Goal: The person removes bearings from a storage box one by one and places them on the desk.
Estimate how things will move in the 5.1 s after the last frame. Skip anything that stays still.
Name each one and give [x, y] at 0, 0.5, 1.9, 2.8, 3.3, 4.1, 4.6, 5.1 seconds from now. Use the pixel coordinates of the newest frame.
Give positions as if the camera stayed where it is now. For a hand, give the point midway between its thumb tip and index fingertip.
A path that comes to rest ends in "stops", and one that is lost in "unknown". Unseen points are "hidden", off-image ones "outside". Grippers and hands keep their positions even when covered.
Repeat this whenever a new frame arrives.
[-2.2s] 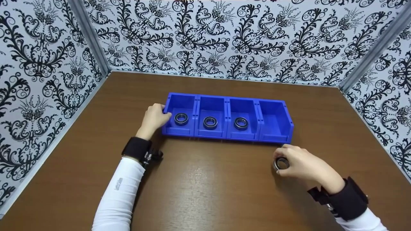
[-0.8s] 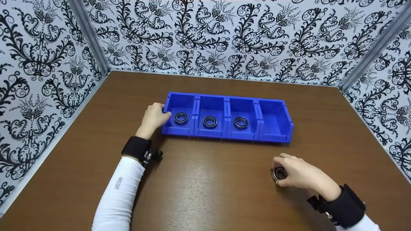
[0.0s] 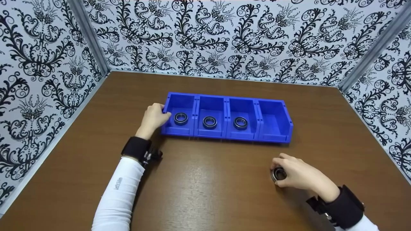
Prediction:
right hand: [276, 180] [275, 180] [273, 178] [274, 162] [270, 155] [266, 145] [264, 139] [260, 132]

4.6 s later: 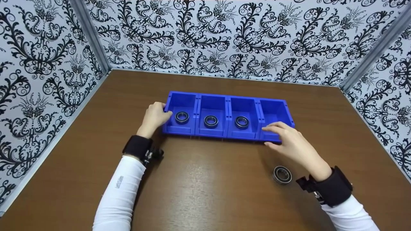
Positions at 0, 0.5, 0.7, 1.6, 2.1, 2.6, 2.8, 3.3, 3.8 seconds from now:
right hand: [265, 138] [262, 132] [260, 130] [251, 121] [247, 119] [246, 117] [245, 116] [241, 116] [239, 118]

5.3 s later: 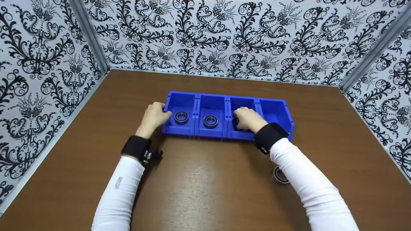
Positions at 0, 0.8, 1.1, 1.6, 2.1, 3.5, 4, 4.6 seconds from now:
black and silver ball bearing: [239, 123] [238, 122] [238, 121] [238, 121] [238, 121] [239, 117] [240, 115] [240, 113]

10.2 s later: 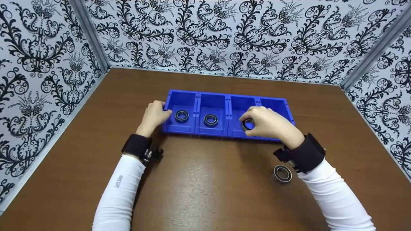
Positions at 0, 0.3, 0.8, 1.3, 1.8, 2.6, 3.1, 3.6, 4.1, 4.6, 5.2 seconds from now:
black and silver ball bearing: [249, 124] [249, 128] [248, 133] [248, 138] [247, 145] [245, 154] [244, 161] [244, 166] [243, 169] stops
right hand: [245, 129] [245, 132] [245, 137] [245, 142] [245, 148] [243, 160] [243, 166] [242, 171] [242, 174] stops

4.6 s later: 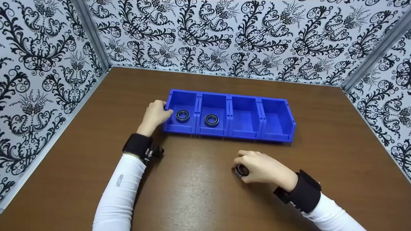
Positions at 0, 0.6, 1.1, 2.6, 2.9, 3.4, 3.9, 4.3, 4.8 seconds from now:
right hand: [241, 175] [241, 175] [240, 175] [241, 173] [241, 170] [244, 159] [249, 149] [257, 142] [266, 133]

